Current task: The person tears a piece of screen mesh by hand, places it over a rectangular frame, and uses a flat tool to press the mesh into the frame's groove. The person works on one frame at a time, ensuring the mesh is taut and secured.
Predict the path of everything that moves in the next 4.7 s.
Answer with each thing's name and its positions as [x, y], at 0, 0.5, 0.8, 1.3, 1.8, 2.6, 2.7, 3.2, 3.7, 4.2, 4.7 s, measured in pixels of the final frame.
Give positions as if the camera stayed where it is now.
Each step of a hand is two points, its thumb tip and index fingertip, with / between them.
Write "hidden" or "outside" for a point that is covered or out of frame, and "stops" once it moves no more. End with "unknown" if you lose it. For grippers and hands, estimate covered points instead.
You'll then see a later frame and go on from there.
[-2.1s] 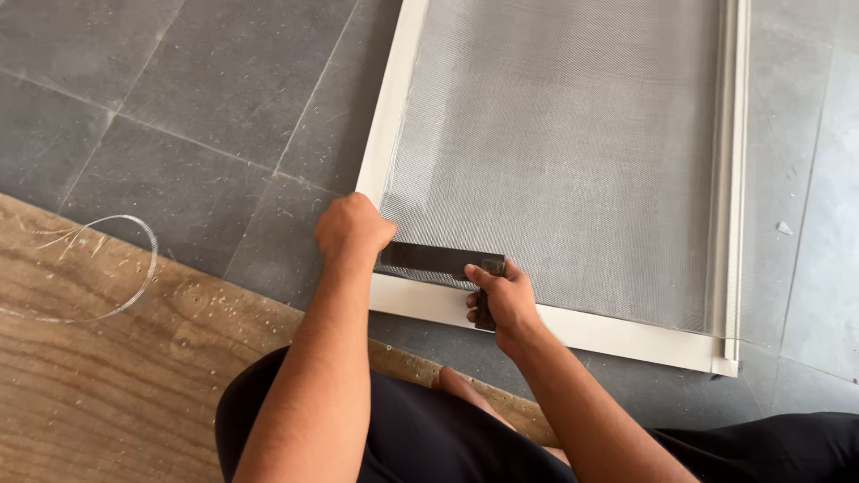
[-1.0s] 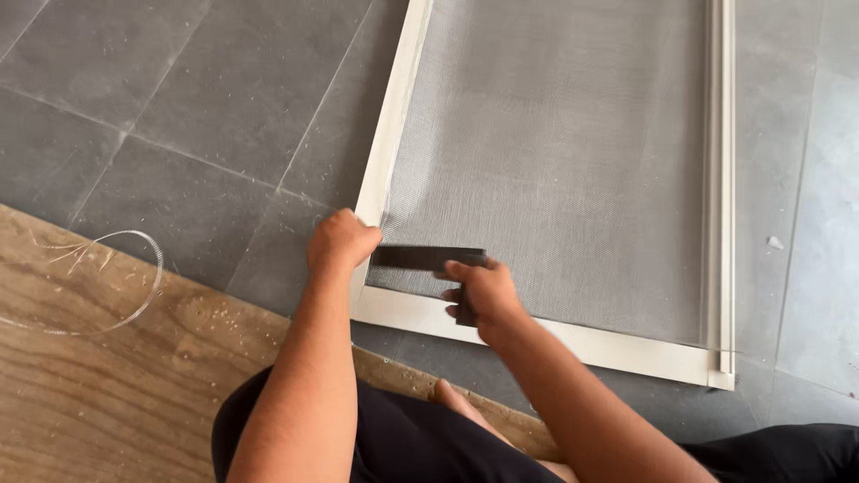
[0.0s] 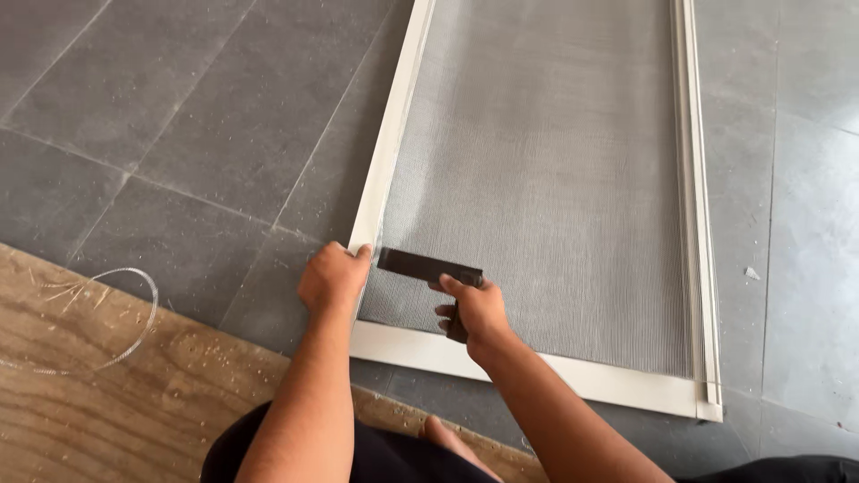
black L-shaped try square: [438, 271] [439, 259] [411, 239] [430, 274] [396, 266] [347, 306] [375, 291] [447, 287] [466, 309] [571, 301] [731, 266]
left hand: [368, 248]/[343, 252] [386, 220]/[381, 191] [386, 221]/[386, 192] [385, 227]/[384, 198] [382, 229]/[381, 199] [381, 230]/[383, 203] [379, 233]/[382, 205] [377, 228]/[377, 199] [377, 225]/[376, 197] [372, 217]/[370, 187] [579, 343]/[571, 320]
right hand: [443, 275]/[440, 279] [449, 267]/[446, 272] [399, 248]/[408, 247] [439, 263]/[448, 260] [400, 251]/[411, 249] [373, 296]/[381, 255] [383, 284]/[404, 260] [437, 289]/[442, 288] [475, 298]/[477, 283] [566, 308]/[575, 303] [742, 284]/[745, 280]

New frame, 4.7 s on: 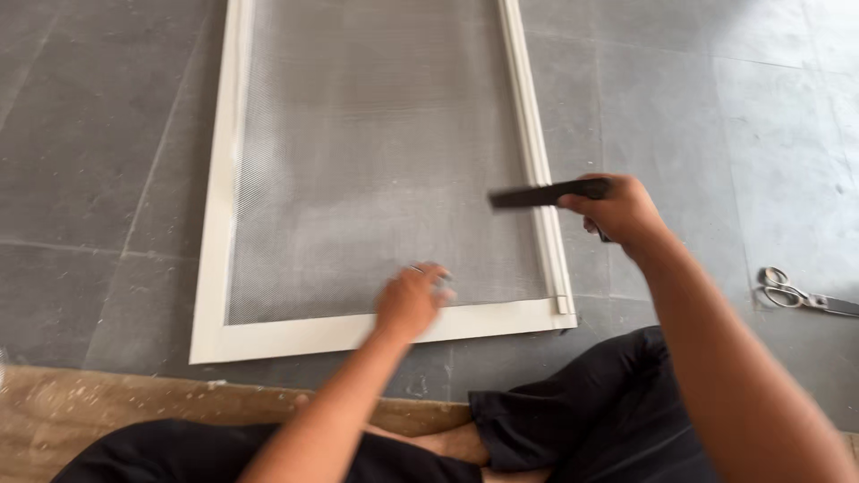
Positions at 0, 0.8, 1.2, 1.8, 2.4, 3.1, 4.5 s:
black L-shaped try square: [553, 195] [580, 200] [561, 247] [548, 261] [534, 274] [522, 267] [508, 265]
left hand: [451, 295]/[442, 276] [538, 297]/[525, 298] [534, 334]/[512, 302] [535, 334]/[506, 299] [534, 335]/[500, 277] [477, 311]/[469, 305] [442, 298]/[433, 296]
right hand: [562, 207]/[567, 204] [588, 209]/[587, 208] [564, 240]/[575, 233] [532, 280]/[540, 274] [537, 281]/[540, 264] [520, 275]/[525, 255] [514, 258]/[519, 247]

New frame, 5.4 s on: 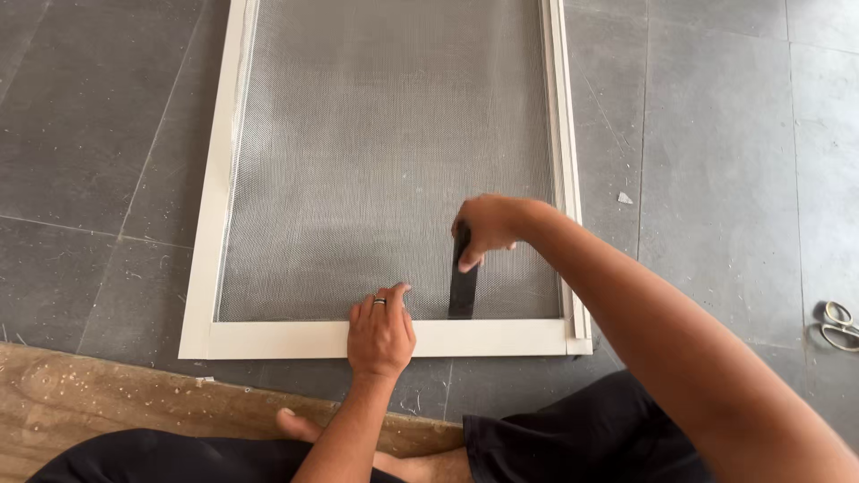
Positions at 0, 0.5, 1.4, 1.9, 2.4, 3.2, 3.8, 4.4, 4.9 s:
black L-shaped try square: [463, 272] [471, 294] [362, 276] [375, 275] [327, 294] [349, 275] [352, 289] [489, 301] [495, 261]
white rectangular frame with screen mesh: [393, 141] [393, 141] [393, 141] [393, 141] [393, 141] [393, 141] [393, 141] [391, 89] [429, 84]
left hand: [400, 305]/[401, 283] [401, 300]/[402, 279] [304, 288]/[276, 268] [273, 296]/[233, 292] [224, 311]/[185, 325] [243, 307]/[198, 314] [262, 287]/[214, 284] [309, 359]/[299, 305] [361, 350]/[342, 286]
right hand: [455, 281]/[464, 266] [480, 301]/[486, 280] [360, 275]/[371, 254] [382, 267]/[392, 253] [325, 291]/[341, 273] [358, 269]/[365, 256] [357, 288]/[368, 266] [500, 306]/[510, 307] [506, 266]/[514, 270]

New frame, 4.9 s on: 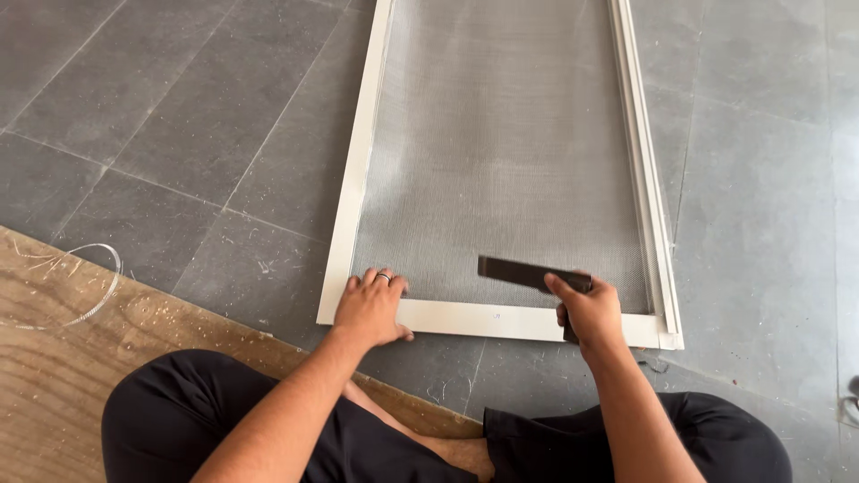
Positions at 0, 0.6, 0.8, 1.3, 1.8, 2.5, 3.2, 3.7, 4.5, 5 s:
black L-shaped try square: [537, 276] [538, 268] [535, 270] [537, 269] [532, 269] [424, 223] [455, 271] [527, 299] [601, 262] [566, 272]
white rectangular frame with screen mesh: [497, 127] [520, 130] [522, 132] [518, 126] [504, 126] [486, 109] [477, 92] [488, 103] [401, 161] [442, 169]
left hand: [409, 343]/[401, 286] [395, 340]/[392, 287] [388, 341]/[386, 292] [372, 336]/[369, 288] [376, 337]/[383, 293] [356, 252]/[339, 240] [355, 232]/[342, 249] [353, 233]/[349, 247] [567, 346]/[576, 363] [495, 311]/[492, 308]
right hand: [547, 281]/[552, 287] [548, 271]/[553, 277] [547, 270]/[553, 276] [549, 269]/[555, 275] [544, 270]/[551, 278] [437, 221]/[441, 227] [484, 273]/[487, 288] [550, 303]/[549, 317] [624, 264]/[623, 271] [577, 256]/[592, 259]

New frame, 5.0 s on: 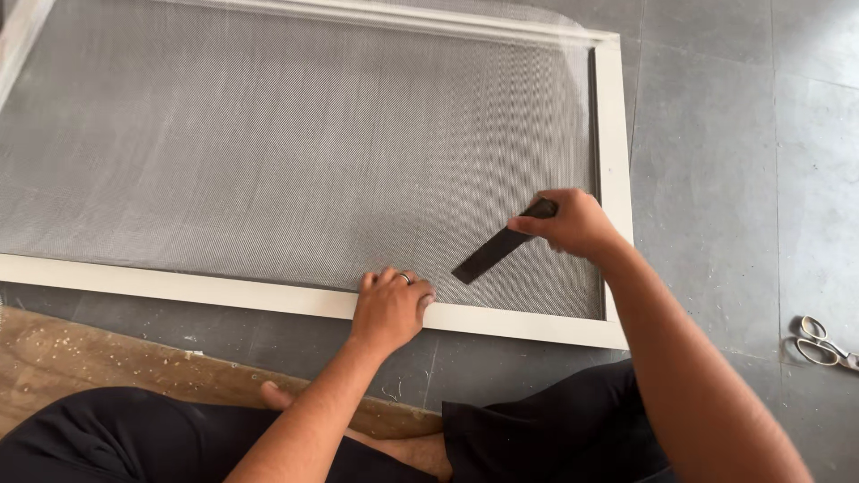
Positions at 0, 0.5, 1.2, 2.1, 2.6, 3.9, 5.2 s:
black L-shaped try square: [502, 244] [460, 263] [500, 263] [473, 286] [442, 261] [443, 284] [359, 272]
left hand: [430, 296]/[428, 292] [433, 301]/[425, 295] [406, 287]/[399, 287] [399, 288]/[392, 291] [348, 267]/[330, 250] [314, 274]/[273, 256] [229, 275]/[175, 283]
right hand: [511, 226]/[529, 226] [451, 273]/[471, 246] [510, 255]/[523, 234] [466, 287]/[480, 266] [442, 245]/[454, 231] [444, 271]/[458, 265] [370, 259]/[389, 252]

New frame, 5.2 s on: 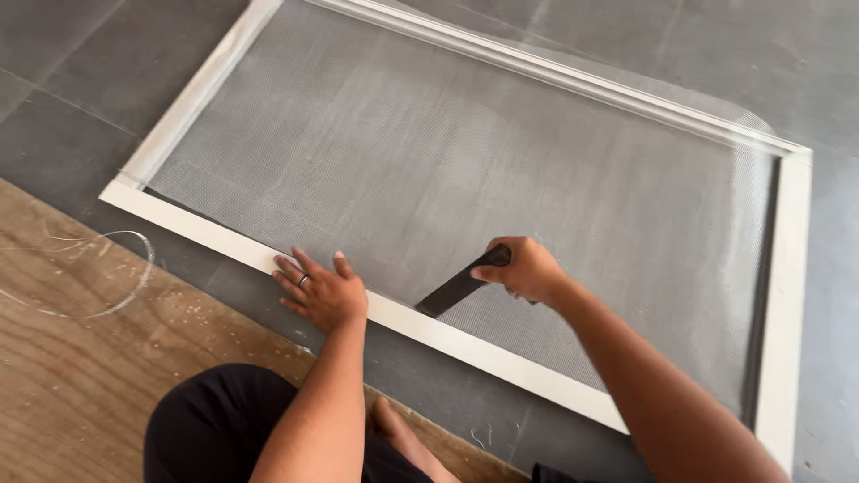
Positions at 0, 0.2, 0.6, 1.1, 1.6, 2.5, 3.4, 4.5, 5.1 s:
black L-shaped try square: [463, 282] [425, 262] [401, 254] [435, 261] [479, 271] [427, 262] [435, 241] [405, 221] [329, 211]
white rectangular frame with screen mesh: [476, 188] [476, 188] [476, 188] [492, 180] [525, 202] stops
left hand: [342, 254]/[296, 250] [334, 257]/[285, 252] [319, 254]/[257, 273] [354, 260]/[297, 262] [381, 251]/[323, 249] [361, 245]/[313, 234] [320, 213]/[269, 206] [299, 205]/[253, 195] [294, 203]/[257, 190]
right hand: [478, 273]/[493, 271] [437, 248]/[450, 244] [404, 246]/[420, 239] [444, 249]/[458, 243] [490, 270]/[499, 264] [427, 257]/[439, 235] [438, 224]/[451, 225] [413, 208]/[427, 210] [328, 198]/[342, 178]

